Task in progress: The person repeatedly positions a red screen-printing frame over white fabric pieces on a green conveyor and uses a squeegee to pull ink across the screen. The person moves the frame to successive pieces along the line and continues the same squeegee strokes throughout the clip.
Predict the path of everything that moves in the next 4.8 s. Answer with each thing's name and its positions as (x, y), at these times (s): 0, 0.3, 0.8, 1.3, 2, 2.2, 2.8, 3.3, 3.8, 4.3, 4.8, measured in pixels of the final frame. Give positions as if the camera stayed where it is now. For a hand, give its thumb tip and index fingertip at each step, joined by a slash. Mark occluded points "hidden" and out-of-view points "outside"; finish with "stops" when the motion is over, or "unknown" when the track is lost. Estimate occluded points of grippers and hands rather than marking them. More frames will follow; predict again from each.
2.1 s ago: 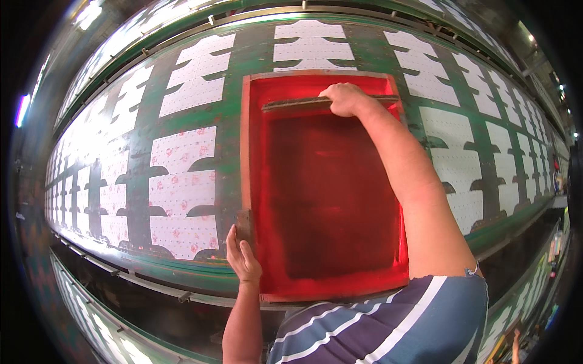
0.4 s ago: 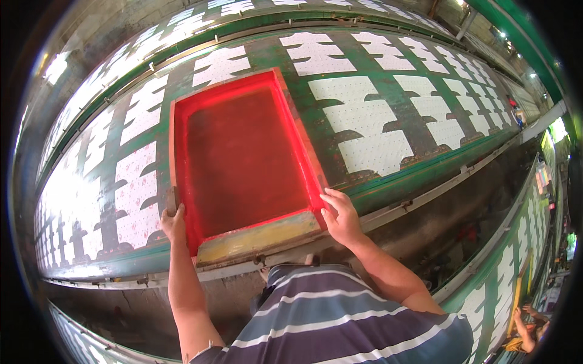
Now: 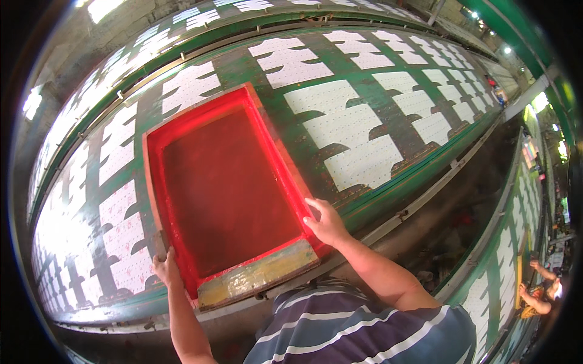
red screen-printing frame: (230, 189) (227, 191) (254, 170) (332, 134) (348, 133) (350, 134) (345, 137) (349, 136) (350, 137) (348, 138) (342, 137)
wooden squeegee: (258, 275) (258, 275) (286, 254) (373, 211) (388, 204) (387, 203) (391, 201) (391, 190) (390, 202) (359, 152) (321, 92)
left hand: (170, 248)/(165, 254) (172, 250)/(169, 256) (182, 231)/(176, 238) (272, 196)/(263, 203) (301, 189)/(290, 195) (303, 187)/(290, 194) (304, 187)/(289, 196) (304, 179)/(283, 183) (300, 184)/(286, 180) (299, 192)/(287, 186) (304, 195)/(288, 194)
right hand: (306, 218)/(308, 199) (302, 215)/(304, 200) (330, 184)/(330, 174) (395, 156)/(394, 150) (408, 153)/(405, 147) (407, 152)/(405, 147) (407, 204)/(399, 198) (397, 190)/(385, 188) (400, 200)/(387, 197) (365, 153)/(354, 149) (325, 93)/(313, 93)

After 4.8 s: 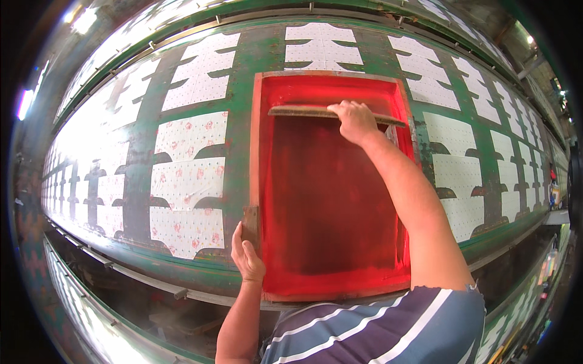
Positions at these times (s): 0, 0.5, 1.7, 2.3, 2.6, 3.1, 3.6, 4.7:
red screen-printing frame: (332, 185) (335, 180) (342, 191) (336, 173) (354, 190) (348, 185) (370, 175) (460, 181)
wooden squeegee: (337, 114) (341, 92) (342, 277) (351, 286) (352, 285) (347, 285) (371, 285) (463, 260)
left hand: (244, 239)/(240, 222) (244, 240)/(239, 225) (262, 215)/(240, 203) (249, 213)/(233, 204) (245, 211)/(235, 214) (246, 220)/(238, 220) (250, 212)/(241, 208) (404, 217)/(391, 217)
right hand: (344, 116)/(331, 110) (349, 94)/(334, 89) (338, 291)/(337, 276) (383, 293)/(387, 281) (410, 258)/(421, 240) (404, 240)/(410, 223) (422, 232)/(424, 220) (486, 218)/(486, 213)

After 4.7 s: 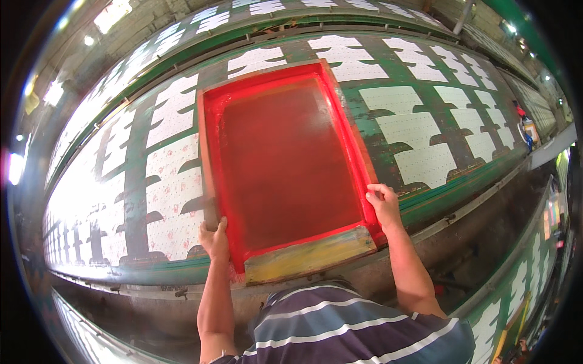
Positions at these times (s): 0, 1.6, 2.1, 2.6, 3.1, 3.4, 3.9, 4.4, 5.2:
red screen-printing frame: (287, 166) (291, 179) (292, 173) (287, 172) (287, 169) (288, 173) (292, 174) (297, 170) (303, 169)
wooden squeegee: (310, 256) (315, 258) (302, 205) (278, 118) (276, 96) (279, 109) (306, 200) (317, 250) (318, 252)
left hand: (223, 218)/(215, 220) (221, 186)/(223, 190) (216, 190)/(215, 184) (213, 197)/(211, 190) (213, 199)/(210, 191) (212, 197)/(210, 190) (216, 187)/(215, 183) (218, 183)/(217, 184) (204, 188)/(202, 199)
right hand: (366, 196)/(368, 188) (326, 262)/(313, 254) (310, 208)/(295, 201) (283, 120)/(272, 119) (282, 96)/(270, 97) (285, 111)/(276, 113) (313, 202)/(297, 201) (311, 267)/(307, 248) (375, 202)/(380, 184)

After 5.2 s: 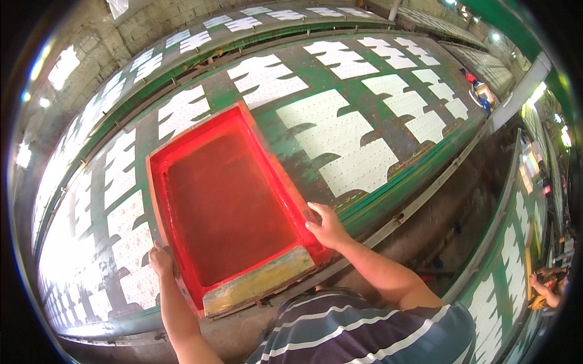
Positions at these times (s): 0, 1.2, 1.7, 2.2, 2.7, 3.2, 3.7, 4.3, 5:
red screen-printing frame: (231, 206) (292, 159) (336, 147) (344, 142) (335, 151) (341, 153) (342, 155) (339, 150) (335, 146)
wooden squeegee: (260, 282) (333, 231) (381, 208) (388, 204) (386, 205) (382, 195) (387, 203) (371, 180) (310, 99)
left hand: (155, 239)/(159, 249) (191, 195)/(204, 210) (252, 180)/(263, 192) (265, 174)/(272, 188) (271, 175)/(273, 191) (277, 167)/(276, 182) (280, 166)/(278, 177) (280, 170)/(277, 179) (278, 179)/(279, 189)
right hand: (306, 223)/(309, 203) (363, 163)/(361, 160) (399, 154)/(397, 152) (404, 153)/(402, 151) (406, 207)/(397, 198) (388, 195)/(377, 194) (394, 201)/(382, 201) (374, 182)/(363, 178) (311, 101)/(300, 102)

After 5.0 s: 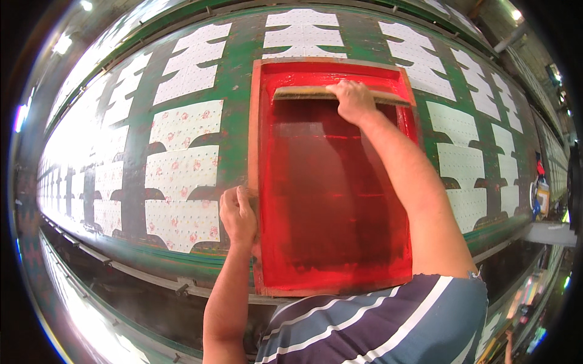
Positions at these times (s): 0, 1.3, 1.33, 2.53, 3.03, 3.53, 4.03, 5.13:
red screen-printing frame: (335, 175) (339, 190) (340, 191) (353, 180) (348, 177) (370, 179) (439, 169) (464, 175)
wooden squeegee: (343, 94) (353, 246) (354, 251) (357, 279) (353, 280) (375, 282) (444, 258) (467, 250)
left hand: (240, 187)/(241, 194) (248, 178)/(246, 182) (249, 178)/(247, 182) (238, 200)/(225, 197) (242, 208)/(234, 205) (251, 205)/(245, 203) (354, 198)/(343, 196) (414, 206)/(398, 206)
right hand: (343, 96)/(330, 90) (356, 244)/(341, 236) (357, 252)/(342, 245) (417, 256)/(427, 239) (407, 236)/(412, 221) (428, 235)/(431, 224) (472, 215)/(473, 209) (488, 217)/(488, 211)

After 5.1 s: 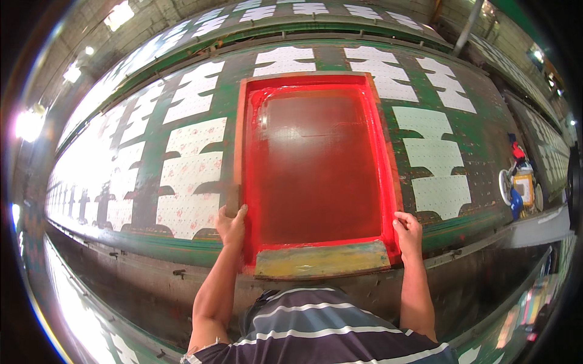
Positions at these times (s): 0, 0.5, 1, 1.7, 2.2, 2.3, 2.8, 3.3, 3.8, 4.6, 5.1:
red screen-printing frame: (317, 169) (318, 170) (311, 173) (309, 178) (310, 173) (311, 172) (311, 170) (314, 171) (317, 173) (323, 175) (322, 174)
wooden squeegee: (322, 259) (319, 260) (321, 252) (315, 238) (312, 133) (311, 117) (310, 96) (321, 178) (325, 255) (328, 263) (327, 261)
left hand: (243, 205)/(232, 206) (250, 204)/(239, 206) (239, 200)/(235, 193) (234, 204)/(234, 193) (231, 211)/(230, 200) (231, 213)/(229, 202) (228, 214)/(229, 210) (231, 204)/(230, 200) (245, 194)/(228, 184) (237, 196)/(228, 197) (236, 203)/(227, 204)
right hand: (392, 222)/(394, 213) (340, 270)/(328, 259) (337, 253)/(323, 245) (326, 239)/(315, 230) (318, 135)/(307, 132) (317, 120)/(306, 116) (316, 99)/(307, 99) (324, 183)/(311, 178) (320, 261)/(315, 251) (375, 249)/(388, 230) (382, 220)/(387, 207)

